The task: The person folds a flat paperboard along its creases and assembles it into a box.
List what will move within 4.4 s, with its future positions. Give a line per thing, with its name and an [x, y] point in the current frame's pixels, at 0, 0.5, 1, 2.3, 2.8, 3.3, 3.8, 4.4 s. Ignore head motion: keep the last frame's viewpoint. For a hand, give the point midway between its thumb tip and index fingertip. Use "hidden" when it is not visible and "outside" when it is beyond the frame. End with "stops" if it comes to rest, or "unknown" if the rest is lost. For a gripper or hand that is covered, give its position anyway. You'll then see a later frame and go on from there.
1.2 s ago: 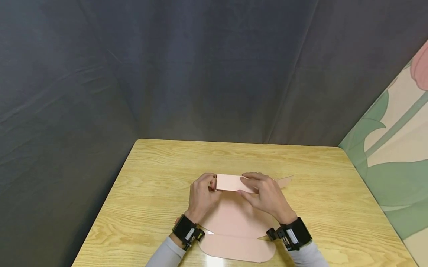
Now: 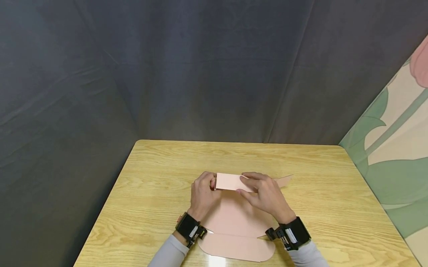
left hand: [219, 187] [219, 186] [220, 185] [220, 186] [220, 185] [220, 185] [238, 186] [238, 185]
right hand: [244, 185] [244, 185] [243, 185] [244, 185] [244, 184] [244, 184] [244, 184] [256, 187]

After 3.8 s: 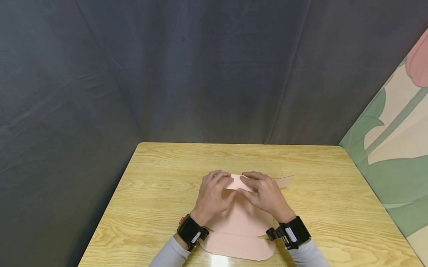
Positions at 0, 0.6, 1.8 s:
right hand: [244, 184] [257, 187] unknown

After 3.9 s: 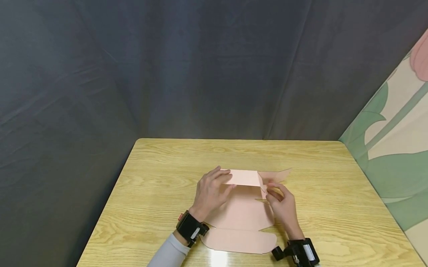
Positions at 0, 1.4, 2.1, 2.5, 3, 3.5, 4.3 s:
right hand: [273, 190] [267, 187] [258, 187] [261, 187] [266, 187] [271, 185] [270, 179]

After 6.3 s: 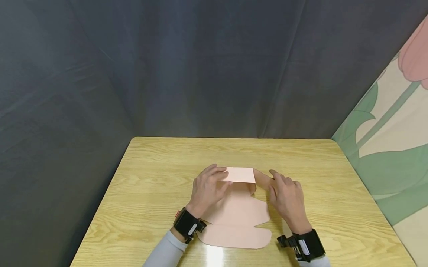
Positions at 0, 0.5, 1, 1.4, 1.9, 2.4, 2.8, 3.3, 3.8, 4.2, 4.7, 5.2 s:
right hand: [275, 180] [269, 185] [262, 186] [260, 186] [255, 188] [259, 190] [258, 191] [255, 189] [251, 179] [249, 178] stops

